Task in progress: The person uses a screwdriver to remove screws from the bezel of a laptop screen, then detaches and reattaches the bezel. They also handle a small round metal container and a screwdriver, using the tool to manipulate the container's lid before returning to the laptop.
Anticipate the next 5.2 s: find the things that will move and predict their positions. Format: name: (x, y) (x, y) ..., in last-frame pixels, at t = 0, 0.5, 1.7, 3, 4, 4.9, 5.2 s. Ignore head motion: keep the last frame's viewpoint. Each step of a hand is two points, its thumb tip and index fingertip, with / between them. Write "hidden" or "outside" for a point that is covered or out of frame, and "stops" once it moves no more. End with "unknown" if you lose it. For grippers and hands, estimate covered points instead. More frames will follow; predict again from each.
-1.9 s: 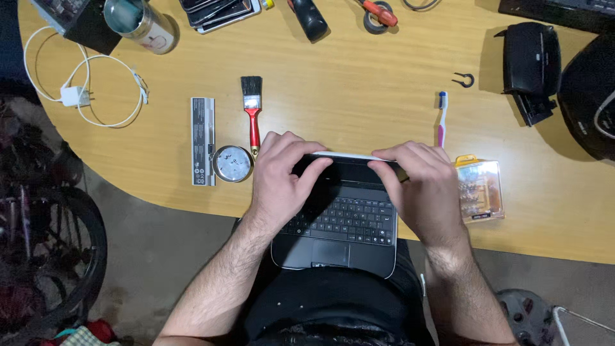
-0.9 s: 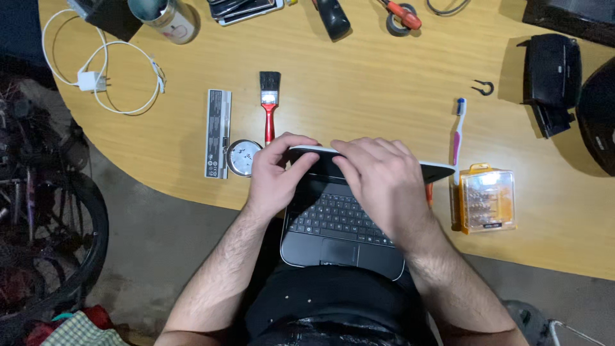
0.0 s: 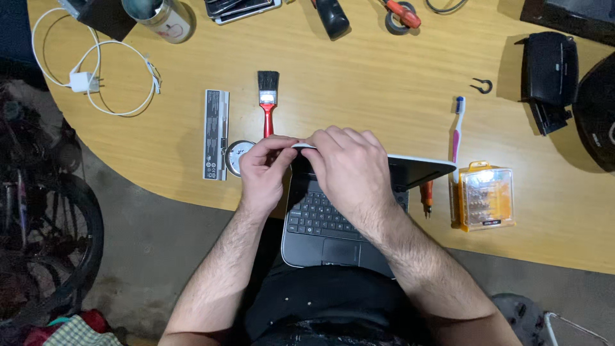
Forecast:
small black laptop: (348, 199) (349, 200) (359, 196) (355, 198) (352, 187) stops
left hand: (294, 148)/(294, 141) (293, 152)/(298, 141) (310, 150)/(304, 139) (281, 150)/(286, 140) (289, 115)/(297, 119) (292, 154)/(303, 140) (295, 170)/(302, 152)
right hand: (309, 151)/(313, 146) (304, 146)/(304, 143) (424, 162)/(428, 150) (438, 163)/(435, 149) (432, 121)/(427, 113) (419, 159)/(416, 142) (414, 180)/(409, 168)

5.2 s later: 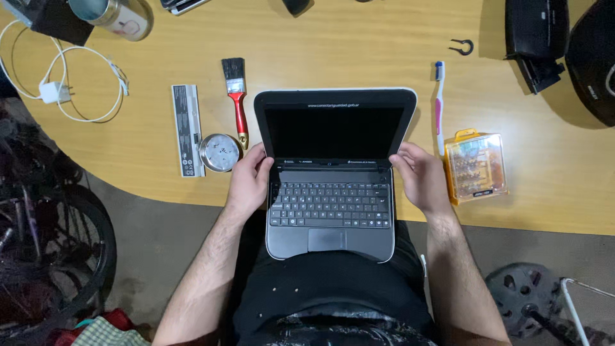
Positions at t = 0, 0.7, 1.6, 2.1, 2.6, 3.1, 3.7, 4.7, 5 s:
small black laptop: (332, 173) (332, 172) (330, 173) (332, 173) (331, 173) (333, 171) (329, 183) (333, 195) (331, 200)
left hand: (272, 159)/(277, 140) (271, 169)/(273, 137) (306, 167)/(275, 140) (297, 164)/(280, 145) (308, 169)/(270, 137) (263, 154)/(270, 149) (259, 148)/(276, 149) (273, 182)/(276, 153) (272, 193)/(276, 163)
right hand: (396, 157)/(391, 145) (394, 171)/(395, 142) (353, 165)/(389, 141) (367, 164)/(383, 140) (352, 170)/(387, 134) (395, 150)/(390, 138) (401, 157)/(399, 155) (395, 183)/(385, 162) (389, 192)/(378, 168)

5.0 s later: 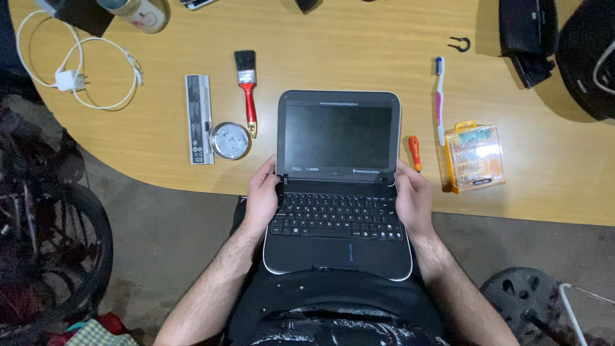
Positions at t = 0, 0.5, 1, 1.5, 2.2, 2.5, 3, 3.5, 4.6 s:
small round metal container: (230, 140) (230, 140) (230, 140) (250, 157) (251, 158) (262, 163) (331, 246) (335, 254) (333, 251)
orange-handled screwdriver: (415, 156) (415, 156) (412, 150) (382, 162) (280, 140) (329, 150) (397, 233) (391, 241) (397, 240)
left hand: (279, 180)/(284, 151) (279, 180)/(280, 154) (245, 165)/(237, 169) (253, 177)/(255, 174) (267, 172)/(222, 141) (280, 183)/(226, 132) (344, 278)/(333, 211) (350, 282)/(338, 222) (346, 288)/(339, 218)
right hand: (393, 176)/(382, 153) (393, 178)/(388, 158) (413, 158)/(423, 145) (385, 165)/(386, 158) (275, 146)/(278, 138) (327, 146)/(324, 157) (390, 241)/(402, 226) (378, 241)/(413, 231) (387, 238)/(418, 231)

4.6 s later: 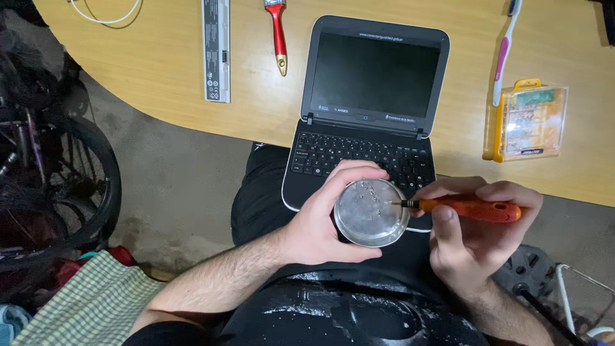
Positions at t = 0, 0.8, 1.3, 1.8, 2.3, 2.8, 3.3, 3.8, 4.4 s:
small round metal container: (371, 212) (368, 209) (367, 207) (367, 207) (369, 206) (369, 205) (368, 207) (368, 200) (336, 142)
orange-handled screwdriver: (461, 208) (430, 209) (422, 207) (424, 205) (435, 197) (439, 184) (438, 170) (425, 159) (440, 140)
left hand: (381, 254)/(382, 175) (380, 245)/(381, 170) (377, 243)/(381, 169) (379, 244)/(379, 169) (379, 244)/(379, 168) (379, 246)/(378, 166) (380, 248)/(375, 170) (379, 235)/(372, 161) (347, 171)/(336, 107)
right hand: (443, 204)/(485, 200) (404, 204)/(452, 204) (395, 206)/(439, 203) (398, 199)/(442, 203) (411, 195)/(454, 191) (415, 181)/(455, 176) (426, 165)/(452, 158) (422, 157)/(429, 145) (443, 135)/(448, 123)

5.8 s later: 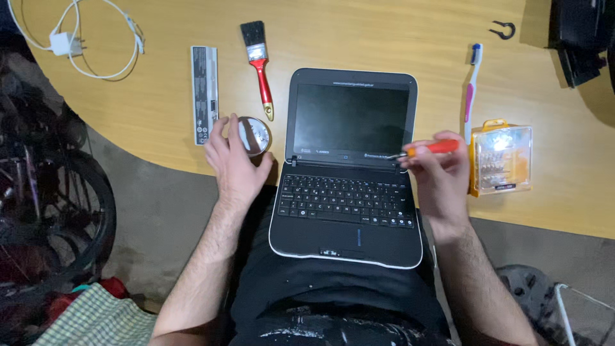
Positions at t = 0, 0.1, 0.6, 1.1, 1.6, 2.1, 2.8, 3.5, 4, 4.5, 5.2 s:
orange-handled screwdriver: (428, 149) (399, 144) (342, 130) (319, 129) (317, 130) (316, 131) (317, 131) (316, 132) (313, 135) (295, 159) (291, 159)
left hand: (265, 156)/(235, 116) (267, 154)/(247, 129) (267, 150)/(233, 116) (293, 166)/(287, 147) (295, 164)/(287, 139) (297, 164)/(286, 137) (302, 159)/(290, 136) (301, 161)/(289, 135) (302, 162)/(289, 135) (302, 160)/(289, 134) (295, 160)/(289, 134)
right hand: (417, 146)/(435, 134) (392, 146)/(410, 128) (331, 136)/(343, 114) (312, 139)/(320, 113) (310, 139)/(317, 116) (308, 141)/(315, 117) (311, 140)/(316, 116) (311, 140)/(314, 116) (309, 144)/(310, 123) (301, 157)/(298, 153) (295, 158)/(302, 156)

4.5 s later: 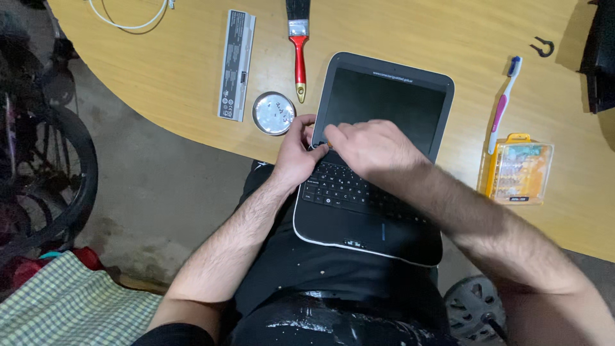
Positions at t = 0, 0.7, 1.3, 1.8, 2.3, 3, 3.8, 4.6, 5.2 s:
orange-handled screwdriver: (332, 144) (330, 144) (331, 143) (329, 144) (330, 146) (331, 145) (328, 144) (327, 145) (379, 129)
left hand: (327, 148)/(317, 119) (321, 146)/(318, 119) (317, 147)/(318, 121) (315, 141)/(317, 122) (318, 149)/(317, 120) (315, 149)/(314, 121) (315, 146)/(317, 124) (315, 143)/(317, 122) (310, 144)/(318, 119)
right hand: (338, 143)/(335, 139) (335, 143)/(342, 142) (343, 144)/(342, 139) (343, 140)/(339, 135) (343, 139)/(338, 142) (349, 141)/(340, 139) (346, 142)/(336, 136) (344, 143)/(347, 145) (384, 140)/(390, 146)

